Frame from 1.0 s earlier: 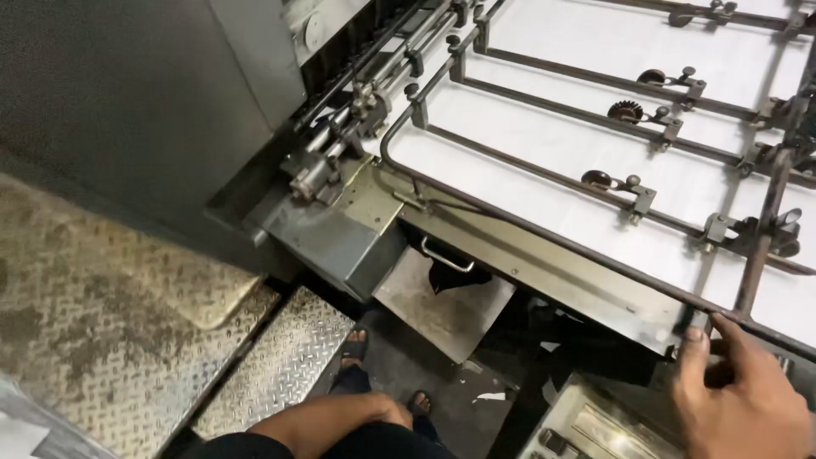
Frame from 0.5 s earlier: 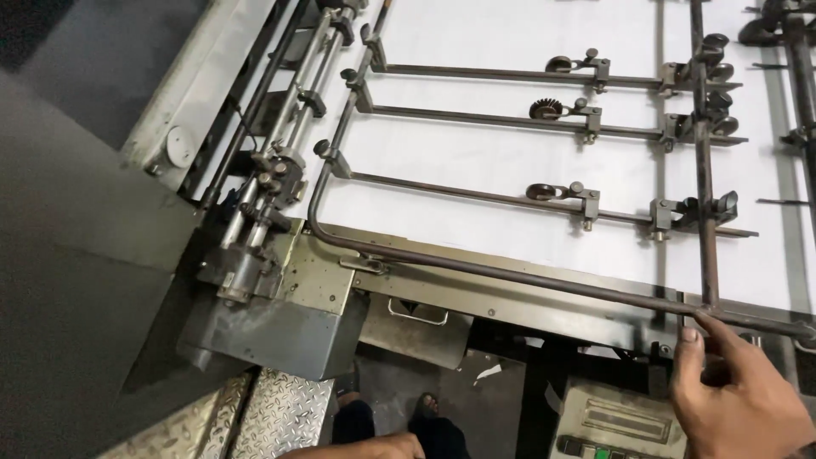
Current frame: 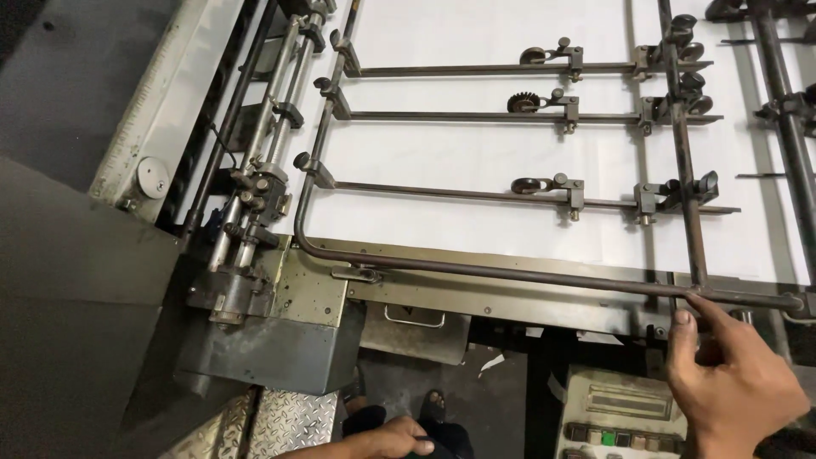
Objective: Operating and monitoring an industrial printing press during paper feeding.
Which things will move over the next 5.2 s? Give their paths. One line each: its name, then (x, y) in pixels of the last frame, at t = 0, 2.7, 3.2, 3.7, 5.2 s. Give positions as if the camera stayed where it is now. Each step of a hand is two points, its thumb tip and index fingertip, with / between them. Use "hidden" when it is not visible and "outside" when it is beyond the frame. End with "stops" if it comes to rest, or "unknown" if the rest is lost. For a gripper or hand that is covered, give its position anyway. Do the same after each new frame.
left hand: (431, 450)/(423, 454) (426, 405)/(420, 386) (397, 395)/(393, 377) (399, 368)/(384, 354) (408, 353)/(389, 330)
right hand: (686, 319)/(695, 308) (652, 286)/(646, 274) unknown

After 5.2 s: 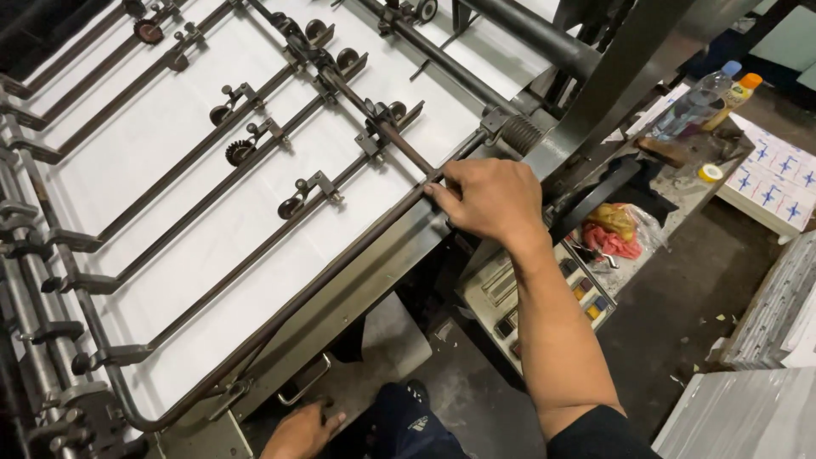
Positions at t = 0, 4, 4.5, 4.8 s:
left hand: (341, 414)/(318, 412) (345, 407)/(330, 419) (341, 425)/(325, 428) (334, 428)/(319, 426)

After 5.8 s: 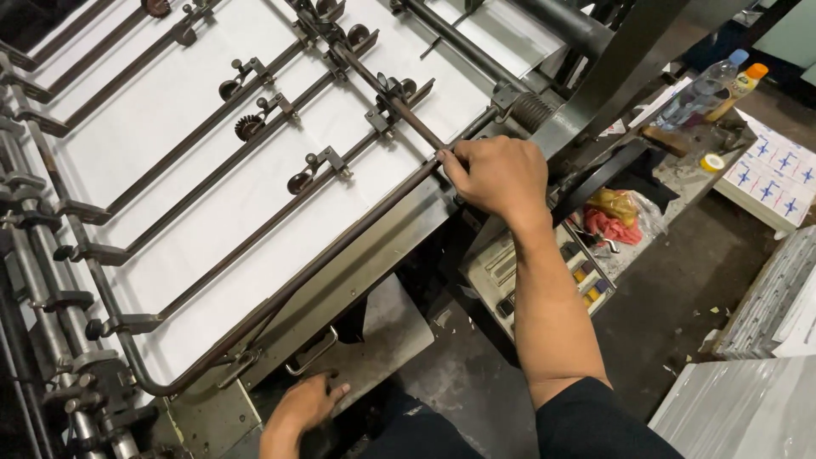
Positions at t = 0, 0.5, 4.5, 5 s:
left hand: (346, 385)/(332, 373) (344, 387)/(328, 376) (348, 411)/(331, 409) (346, 410)/(329, 406)

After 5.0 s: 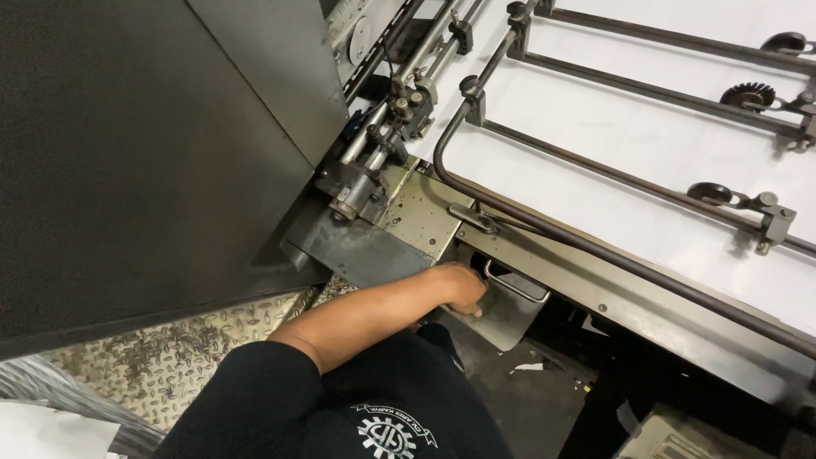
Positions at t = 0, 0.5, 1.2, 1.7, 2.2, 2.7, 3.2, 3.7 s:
left hand: (477, 317)/(470, 294) (484, 311)/(475, 291) (495, 316)/(494, 290) (494, 315)/(496, 287) (485, 315)/(481, 289) (481, 312)/(475, 288) (479, 310)/(474, 285) (480, 310)/(469, 292)

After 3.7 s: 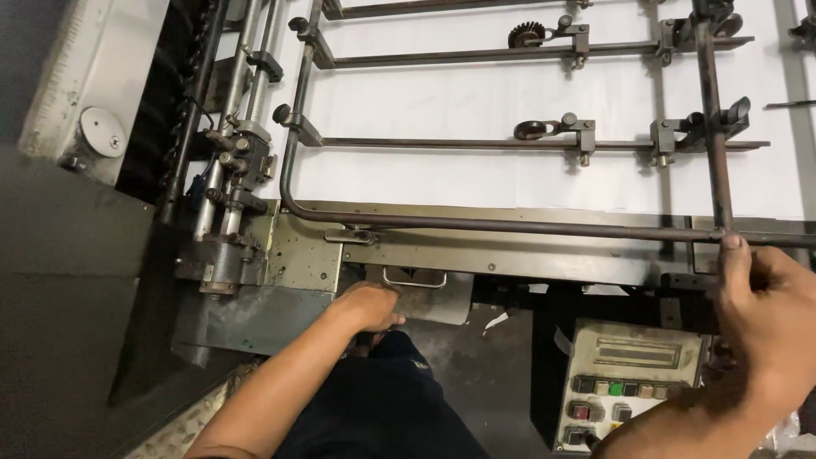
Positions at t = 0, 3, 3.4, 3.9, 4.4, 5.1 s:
left hand: (401, 321)/(387, 308) (398, 322)/(392, 294) (398, 319)/(386, 298) (403, 317)/(392, 291) (403, 319)/(390, 297) (410, 318)/(407, 286)

